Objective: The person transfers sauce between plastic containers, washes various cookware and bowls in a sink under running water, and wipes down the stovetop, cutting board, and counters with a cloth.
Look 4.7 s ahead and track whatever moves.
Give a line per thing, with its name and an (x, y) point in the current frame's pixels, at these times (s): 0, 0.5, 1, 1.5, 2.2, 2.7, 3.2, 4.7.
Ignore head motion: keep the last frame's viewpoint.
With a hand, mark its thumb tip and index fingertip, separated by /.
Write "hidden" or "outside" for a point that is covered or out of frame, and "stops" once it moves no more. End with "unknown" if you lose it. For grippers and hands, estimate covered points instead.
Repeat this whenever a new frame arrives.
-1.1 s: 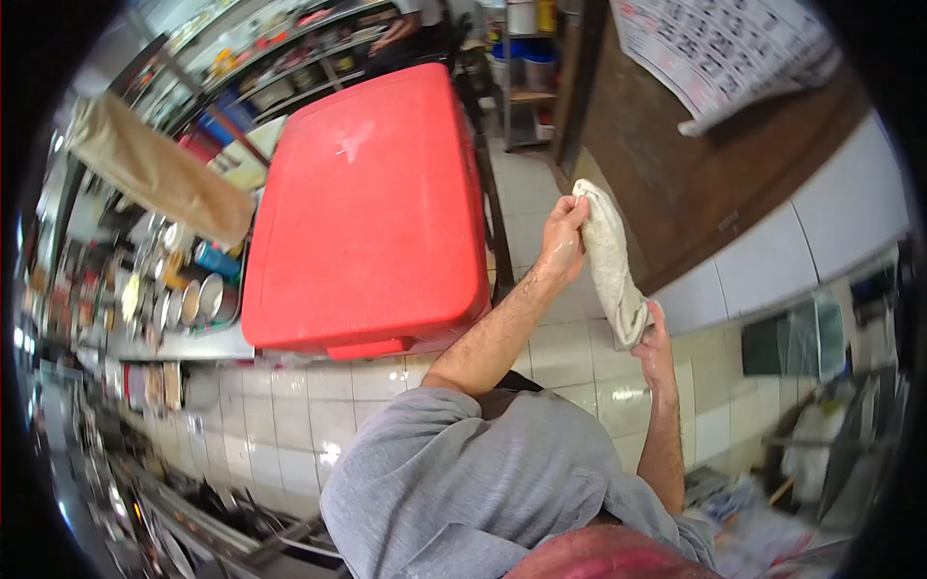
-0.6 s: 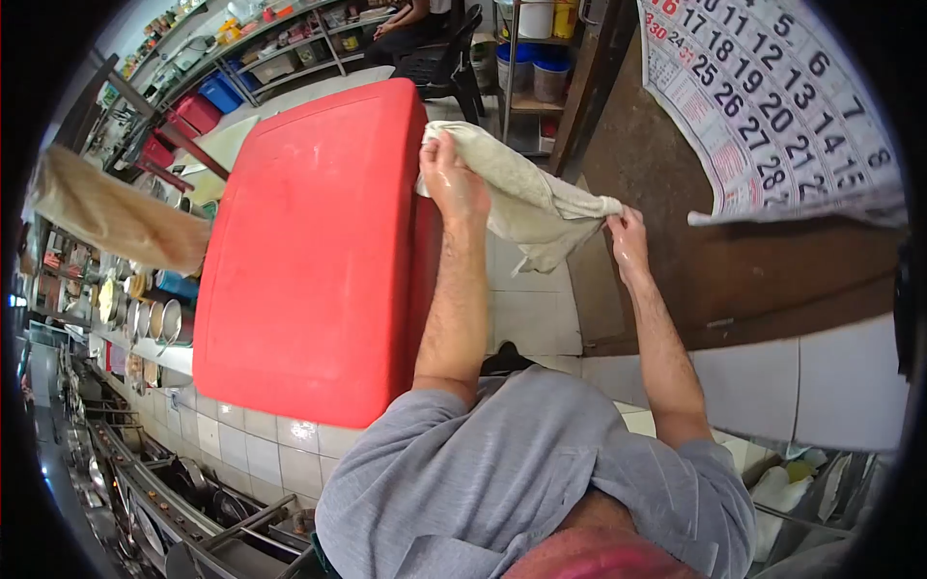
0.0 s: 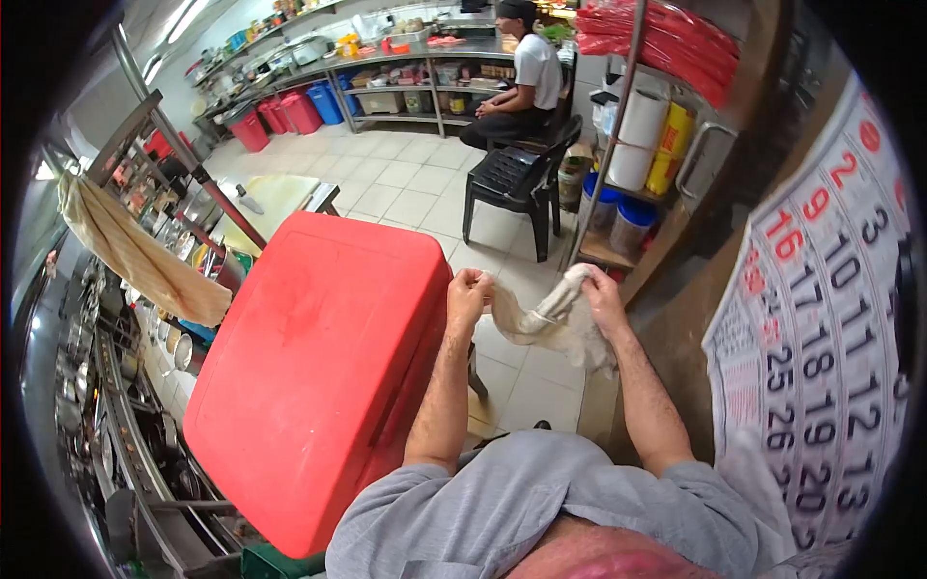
beige dish cloth: (547, 318) (500, 213) (471, 167) (405, 135) (302, 165) (295, 167) (287, 160) (266, 154)
yellow-stained white cutting board: (268, 207) (268, 207) (268, 207) (268, 207) (260, 195) (258, 193) (260, 183) (238, 166)
black-handled chef's knife: (248, 200) (248, 200) (248, 200) (248, 200) (247, 192) (245, 192) (245, 182) (230, 154)
left hand: (490, 274)/(486, 275) (456, 132)/(453, 136) (366, 143)/(360, 150) (316, 180)/(313, 189) (299, 184)/(299, 196) (294, 184)/(298, 201) (295, 181)/(295, 191) (255, 156)/(254, 164)
right hand: (580, 277)/(571, 269) (496, 176)/(492, 178) (468, 145)/(462, 143) (392, 127)/(385, 127) (284, 165)/(286, 168) (274, 173)/(278, 180) (262, 164)/(267, 176) (248, 152)/(247, 159)

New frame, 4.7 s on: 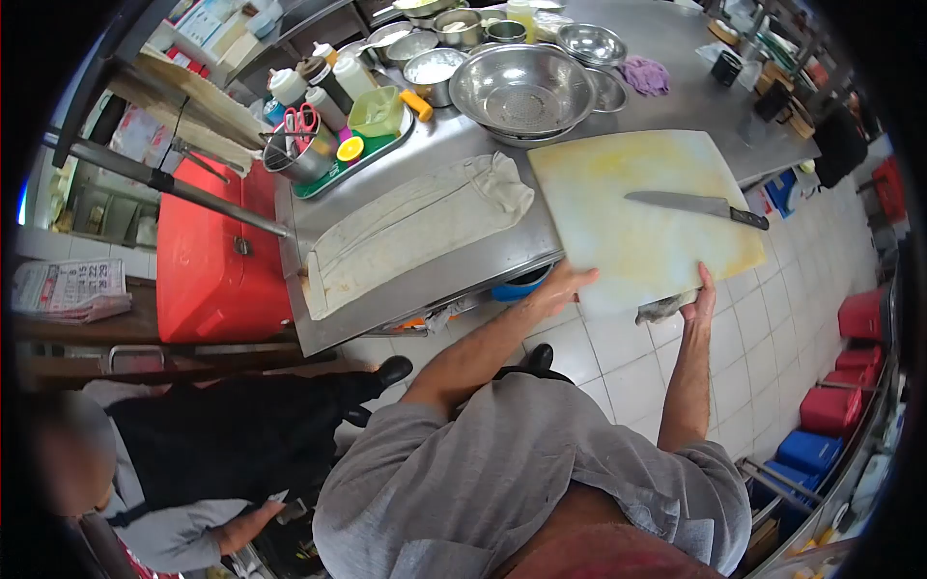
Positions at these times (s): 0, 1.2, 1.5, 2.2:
beige dish cloth: (663, 308) (642, 288) (619, 310) (389, 243)
yellow-stained white cutting board: (645, 217) (650, 167) stops
black-handled chef's knife: (695, 206) (692, 163) stops
off-white towel: (413, 229) (477, 190) (319, 226) (145, 298)
left hand: (598, 273)/(597, 261) (491, 200)/(466, 181) (319, 221)/(294, 216) (371, 212)/(364, 158)
right hand: (701, 265)/(691, 256) (672, 263)/(673, 237) (661, 258)/(654, 231) (342, 187)/(343, 165)

